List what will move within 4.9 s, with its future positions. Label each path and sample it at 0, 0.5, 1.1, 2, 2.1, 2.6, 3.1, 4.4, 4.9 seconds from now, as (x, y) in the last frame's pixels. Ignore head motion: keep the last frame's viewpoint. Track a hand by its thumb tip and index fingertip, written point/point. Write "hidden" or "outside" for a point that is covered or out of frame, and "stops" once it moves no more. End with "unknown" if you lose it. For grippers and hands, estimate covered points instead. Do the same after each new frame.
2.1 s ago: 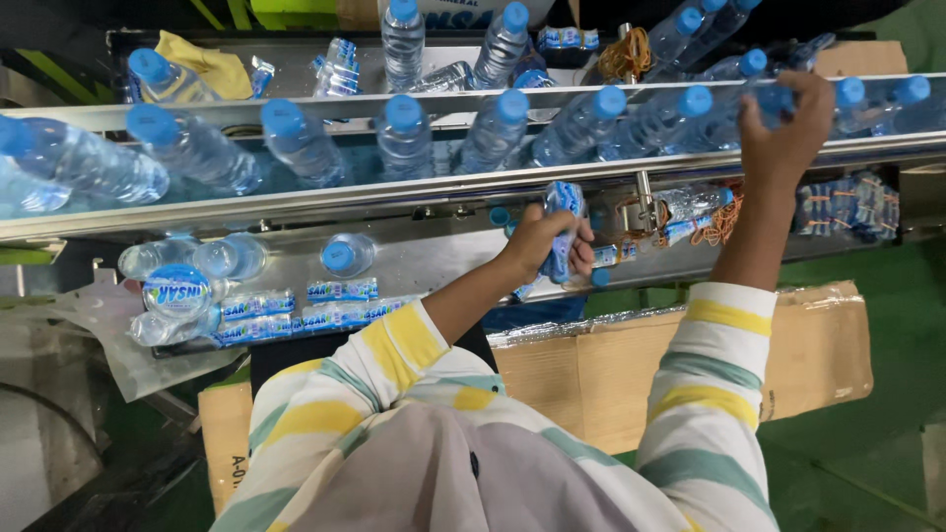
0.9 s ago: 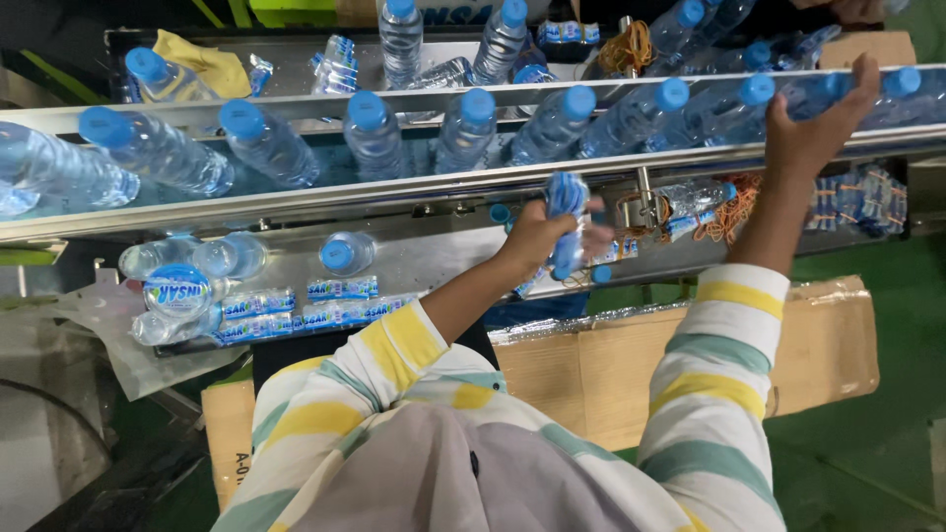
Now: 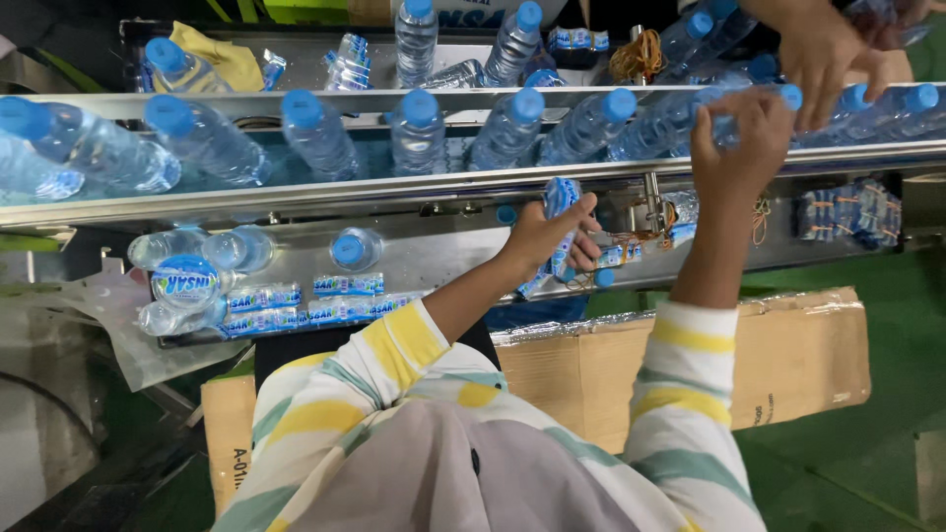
bundle of blue bottle labels: (560, 225) (541, 217) (537, 225) (523, 216) (524, 220) (534, 217) (525, 215) (522, 212) (487, 200)
blue bottle label sleeve: hidden hidden hidden (602, 183) (660, 122) hidden hidden hidden hidden
blue bottle label sleeve: hidden hidden hidden hidden hidden hidden hidden (558, 216) (615, 116)
left hand: (591, 196)/(595, 228) (577, 203)/(561, 211) (559, 216)/(576, 213) (548, 192)/(545, 218) (548, 190)/(555, 224) (561, 208)/(568, 204) (555, 198)/(553, 219) (546, 200)/(539, 221) (519, 208)/(522, 201)
right hand: (698, 103)/(711, 109) (647, 161)/(727, 149) (655, 107)/(676, 88) (615, 181)/(625, 179) (638, 138)/(649, 138) (630, 124)/(728, 56) (611, 178)/(613, 187) (574, 197)/(582, 203) (594, 111)/(627, 70)

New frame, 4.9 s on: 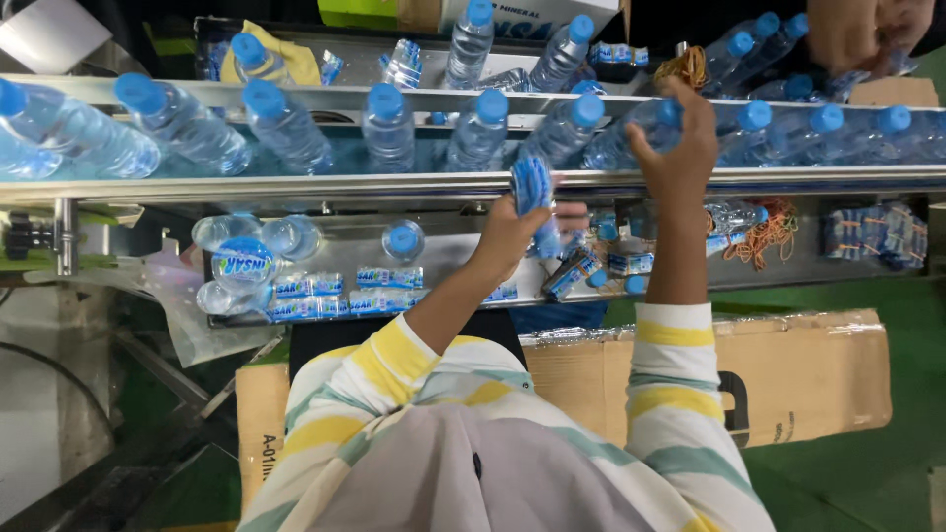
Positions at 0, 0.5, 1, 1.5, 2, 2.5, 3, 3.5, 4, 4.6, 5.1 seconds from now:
bundle of blue bottle labels: (535, 199) (549, 204) (529, 194) (518, 197) (502, 192) (529, 212) (544, 196) (526, 210) (536, 204) (535, 203) (540, 211)
blue bottle label sleeve: hidden (578, 203) (625, 122) hidden hidden hidden hidden hidden hidden hidden hidden
blue bottle label sleeve: hidden hidden hidden hidden (547, 205) (654, 116) hidden hidden hidden hidden hidden
left hand: (566, 208)/(569, 202) (576, 210)/(562, 203) (547, 201)/(555, 180) (558, 199)/(543, 201) (537, 203)/(534, 203) (545, 210)/(559, 218) (566, 193)/(531, 211) (544, 193)/(560, 214) (557, 197)/(565, 191) (577, 189)/(569, 209) (561, 224)/(555, 220)
right hand: (637, 120)/(675, 82) (582, 210)/(597, 203) (595, 128)/(629, 88) (579, 188)/(588, 187) (559, 191)/(562, 178) (645, 106)/(652, 107) (627, 127)/(761, 72) (610, 127)/(615, 122) (599, 138)/(694, 93) (567, 199)/(584, 184) (579, 207)/(581, 197)

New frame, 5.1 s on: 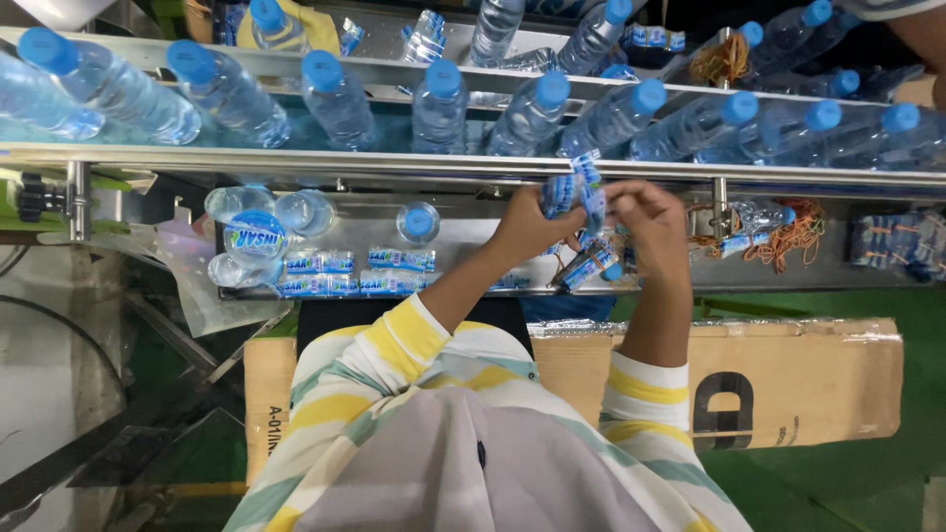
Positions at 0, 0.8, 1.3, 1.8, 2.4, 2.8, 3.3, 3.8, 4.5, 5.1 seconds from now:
bundle of blue bottle labels: (560, 201) (570, 195) (563, 204) (560, 193) (569, 198) (562, 198) (556, 211) (574, 208) (560, 199) (577, 228)
blue bottle label sleeve: hidden hidden (671, 184) (694, 123) hidden hidden hidden hidden hidden hidden
blue bottle label sleeve: hidden hidden hidden hidden hidden (598, 220) (716, 112) hidden hidden hidden
blue bottle label sleeve: hidden hidden hidden hidden hidden hidden hidden hidden (593, 199) (773, 121)
left hand: (581, 215)/(574, 212) (584, 192)/(597, 174) (594, 185)/(598, 216) (585, 192)/(597, 179) (599, 195)/(606, 196) (592, 196)/(578, 206) (581, 192)/(594, 219) (593, 209)/(606, 194) (578, 203)/(572, 208) (593, 217)/(610, 237)
right hand: (601, 199)/(604, 189) (685, 126)/(784, 68) (682, 171)/(695, 180) (661, 120)/(745, 69) (706, 125)/(839, 105) (617, 205)/(622, 205) (711, 118)/(718, 121) (706, 140)/(811, 79) (604, 201)/(614, 185) (772, 116)/(774, 124)

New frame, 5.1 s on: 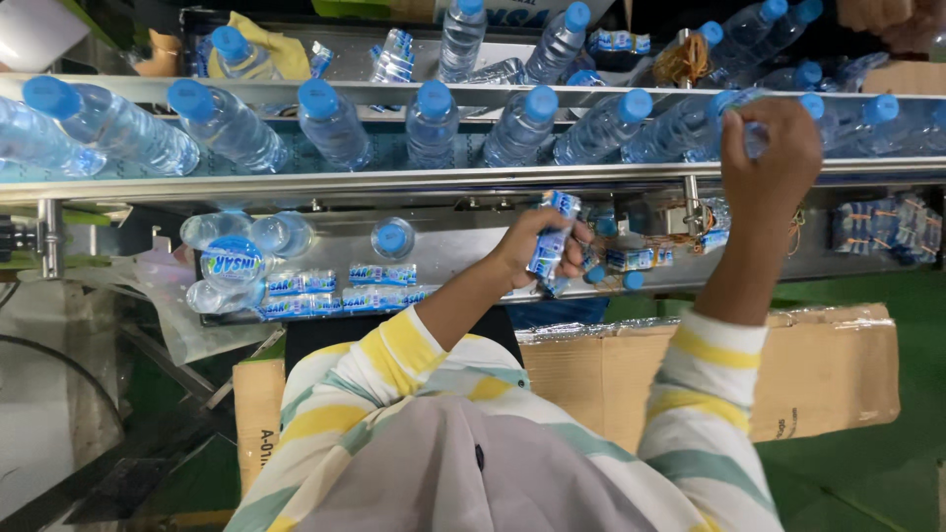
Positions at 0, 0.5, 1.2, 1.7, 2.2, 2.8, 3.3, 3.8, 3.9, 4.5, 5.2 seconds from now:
bundle of blue bottle labels: (554, 233) (561, 216) (570, 230) (563, 232) (552, 219) (565, 216) (547, 218) (543, 226) (546, 228) (562, 217) (566, 234)
blue bottle label sleeve: hidden hidden hidden hidden hidden hidden (643, 149) (687, 108) (697, 117) hidden hidden
left hand: (569, 221)/(588, 240) (588, 206)/(585, 211) (599, 195)/(608, 230) (584, 220)/(602, 224) (584, 188)/(588, 216) (584, 216)/(591, 195) (577, 188)/(584, 216) (572, 192)/(579, 232) (574, 193)/(582, 233) (589, 201)/(595, 213) (602, 209)/(601, 237)
right hand: (735, 113)/(736, 122) (745, 114)/(857, 68) (709, 177)/(710, 188) (698, 128)/(806, 74) (670, 163)/(675, 170) (651, 129)/(768, 83) (648, 147)/(658, 142) (666, 103)/(671, 122) (676, 96)/(703, 89) (725, 113)/(843, 79) (695, 165)/(699, 171)

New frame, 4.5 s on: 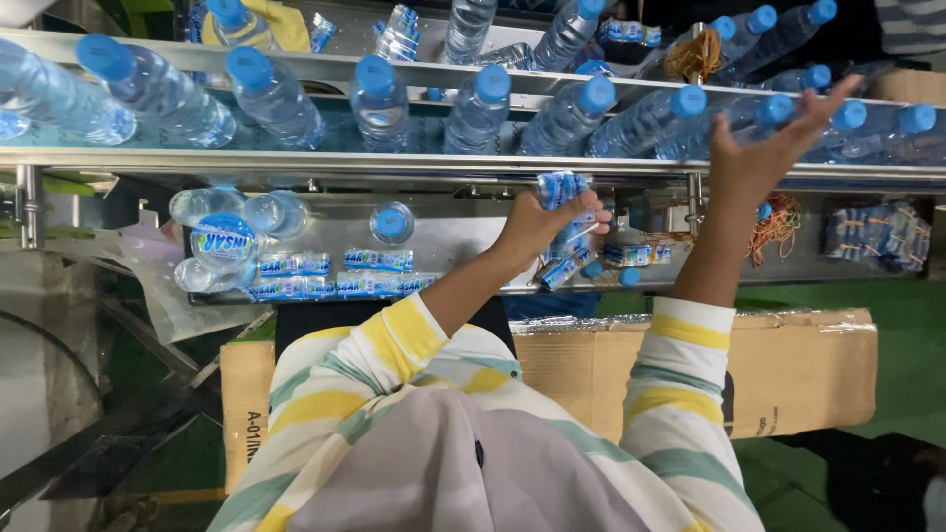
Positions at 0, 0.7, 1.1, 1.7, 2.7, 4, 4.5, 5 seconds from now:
bundle of blue bottle labels: (565, 210) (568, 227) (567, 221) (570, 213) (553, 222) (540, 196) (549, 223) (564, 218)
blue bottle label sleeve: hidden (691, 165) (736, 123) hidden hidden hidden hidden hidden
blue bottle label sleeve: hidden hidden hidden hidden hidden (575, 235) (805, 95) hidden
left hand: (594, 195)/(598, 207) (606, 203)/(603, 232) (584, 210)/(592, 212) (596, 204)/(585, 213) (581, 199)/(587, 228) (573, 199)/(568, 193) (565, 223)/(587, 222) (592, 207)/(579, 217)
right hand: (733, 111)/(856, 82) (702, 163)/(707, 169) (697, 121)/(801, 66) (602, 216)/(619, 207) (739, 113)/(765, 93) (593, 227)/(585, 218) (794, 93)/(815, 109) (760, 176)/(805, 154)

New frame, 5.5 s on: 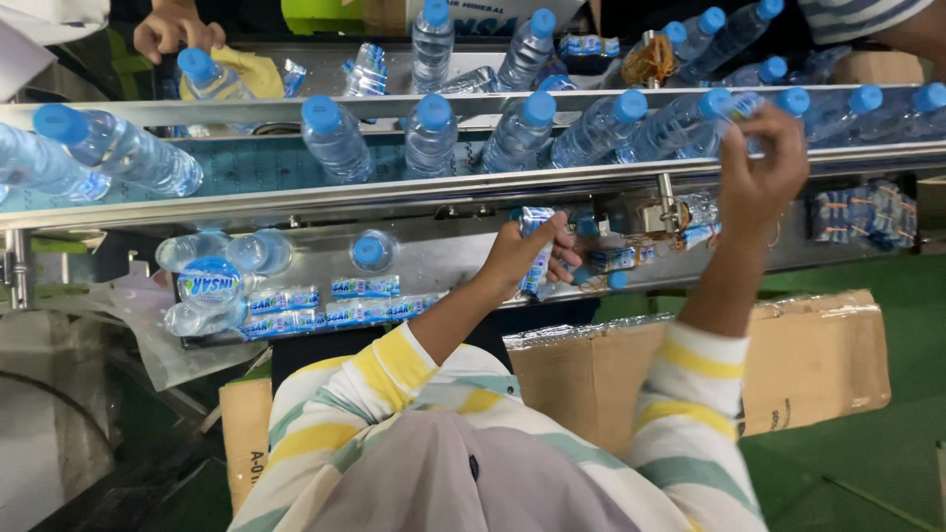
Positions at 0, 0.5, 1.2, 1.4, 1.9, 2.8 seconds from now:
blue bottle label sleeve: hidden hidden (631, 193) (738, 95) (770, 92) hidden
left hand: (565, 216)/(571, 249) (549, 236)/(554, 237) (555, 220)/(558, 243) (546, 239)/(560, 252) (560, 226)/(571, 218) (563, 225)/(571, 215)
right hand: (731, 132)/(738, 137) (713, 112)/(824, 72) (660, 183)/(654, 204) (725, 108)/(739, 109) (773, 103)/(783, 90) (789, 127)/(918, 85)

